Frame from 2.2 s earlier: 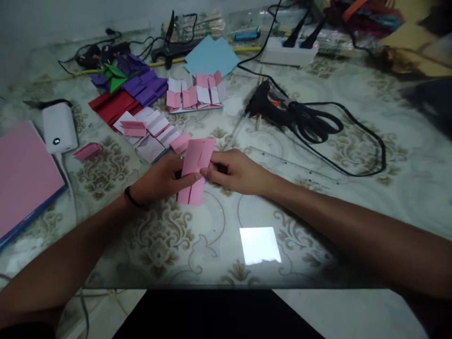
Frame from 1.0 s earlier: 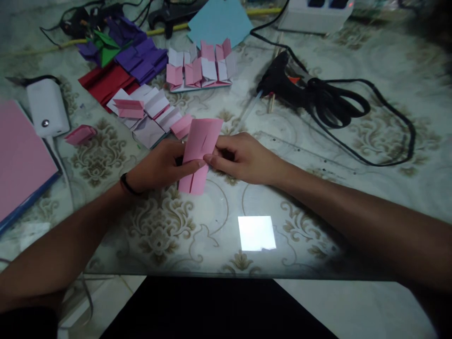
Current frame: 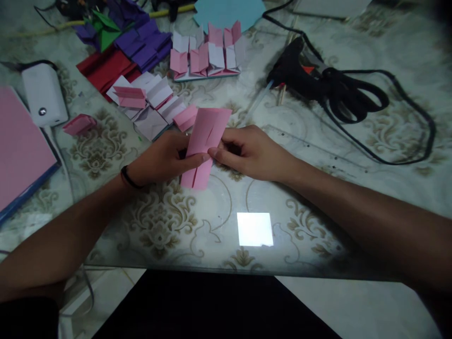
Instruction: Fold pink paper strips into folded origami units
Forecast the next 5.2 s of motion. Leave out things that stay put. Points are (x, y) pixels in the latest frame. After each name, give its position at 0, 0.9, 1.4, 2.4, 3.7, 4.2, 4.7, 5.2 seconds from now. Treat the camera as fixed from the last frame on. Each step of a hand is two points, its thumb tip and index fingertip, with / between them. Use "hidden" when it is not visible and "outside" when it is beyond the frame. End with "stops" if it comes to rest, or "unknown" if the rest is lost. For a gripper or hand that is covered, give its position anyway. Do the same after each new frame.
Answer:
folded pink paper strip: (203, 149) (204, 147) (205, 146) (206, 144) (198, 152) (197, 147) (197, 146) (196, 156)
left hand: (208, 157)/(184, 161) (208, 157)/(185, 162) (209, 157)/(184, 162) (211, 158)/(186, 163) (205, 154)/(184, 164) (204, 150)/(183, 161) (199, 142)/(187, 155) (202, 153)/(182, 163)

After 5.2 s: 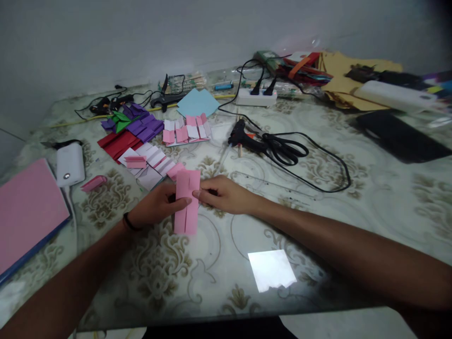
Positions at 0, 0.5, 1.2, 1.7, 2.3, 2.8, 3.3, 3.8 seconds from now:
folded pink paper strip: (187, 202) (186, 206) (182, 211) (181, 212) (185, 205) (185, 199) (180, 189) (172, 180)
left hand: (191, 199)/(177, 207) (190, 199)/(176, 207) (189, 206)/(172, 210) (190, 202)/(172, 208) (191, 200)/(177, 207) (189, 195)/(178, 206) (184, 184)/(175, 201) (175, 176)/(173, 191)
right hand: (194, 194)/(209, 204) (190, 196)/(206, 207) (192, 188)/(205, 206) (192, 187)/(205, 201) (190, 199)/(205, 204) (190, 201)/(207, 205) (190, 199)/(209, 204) (199, 196)/(198, 187)

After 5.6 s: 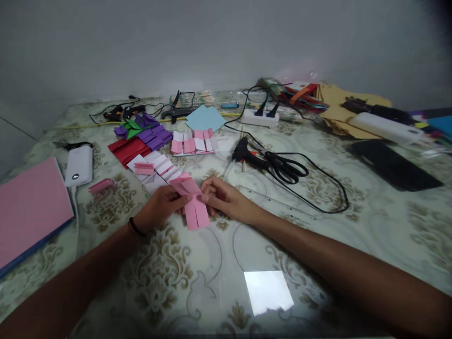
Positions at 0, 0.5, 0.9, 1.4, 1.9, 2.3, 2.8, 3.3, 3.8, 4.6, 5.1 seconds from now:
folded pink paper strip: (194, 202) (203, 211) (195, 207) (196, 200) (194, 202) (193, 206) (193, 205) (192, 207) (193, 212) (194, 220) (194, 215)
left hand: (192, 198)/(186, 206) (190, 202)/(196, 200) (193, 200)/(196, 191) (192, 194)/(197, 181) (191, 194)/(198, 183) (192, 196)/(198, 187) (194, 197)/(197, 189) (193, 197)/(180, 207) (194, 201)/(180, 210) (196, 206)/(181, 216) (195, 203)/(182, 214)
right hand: (201, 197)/(204, 195) (205, 196)/(206, 197) (199, 203)/(201, 199) (202, 191)/(205, 195) (197, 202)/(206, 203) (198, 200)/(213, 210) (200, 195)/(211, 209) (198, 201)/(210, 215) (197, 203)/(212, 215) (197, 207)/(210, 216) (199, 202)/(212, 215)

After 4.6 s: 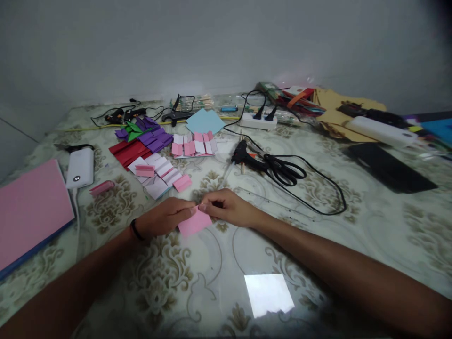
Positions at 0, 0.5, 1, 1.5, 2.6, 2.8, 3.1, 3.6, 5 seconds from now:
folded pink paper strip: (194, 221) (195, 217) (193, 223) (196, 227) (190, 210) (191, 209) (193, 207) (195, 205) (196, 192)
left hand: (196, 208)/(181, 217) (195, 205)/(182, 215) (198, 208)/(189, 217) (194, 208)/(182, 217) (193, 196)/(182, 207) (193, 196)/(183, 207) (193, 196)/(180, 208) (195, 197)/(185, 213) (193, 197)/(188, 217)

